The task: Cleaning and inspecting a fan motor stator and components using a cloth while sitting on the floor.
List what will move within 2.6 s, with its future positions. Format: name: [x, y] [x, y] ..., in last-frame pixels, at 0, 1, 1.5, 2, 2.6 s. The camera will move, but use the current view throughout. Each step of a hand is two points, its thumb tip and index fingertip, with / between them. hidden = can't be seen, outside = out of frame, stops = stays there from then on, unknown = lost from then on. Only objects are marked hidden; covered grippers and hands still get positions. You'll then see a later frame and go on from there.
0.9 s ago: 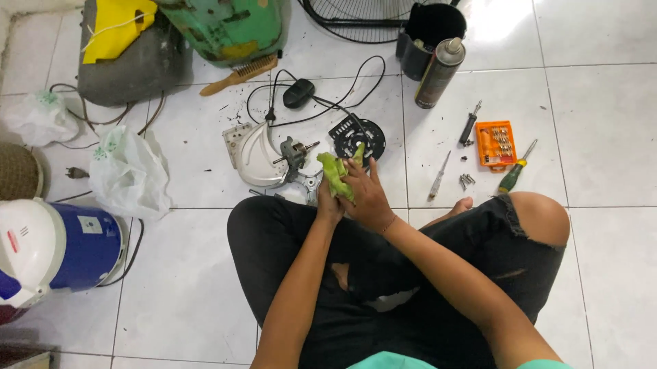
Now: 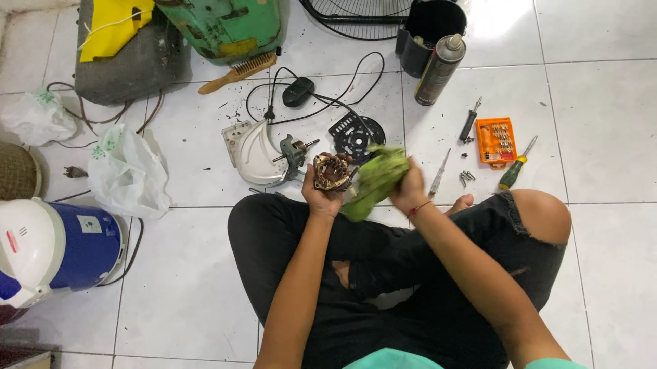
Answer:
green cloth: [377, 179] [397, 146] [361, 179] [341, 178] [375, 176]
copper-wound fan motor stator: [331, 171] [351, 177] [330, 172] [320, 176] [327, 173]
left hand: [308, 162]/[326, 153] [369, 183]/[353, 164] [352, 169]/[324, 162] [327, 160]/[329, 162] [330, 166]/[327, 163]
right hand: [413, 152]/[389, 153] [384, 145]/[407, 144] [349, 167]/[368, 164] [351, 205]/[341, 177] [392, 161]/[380, 166]

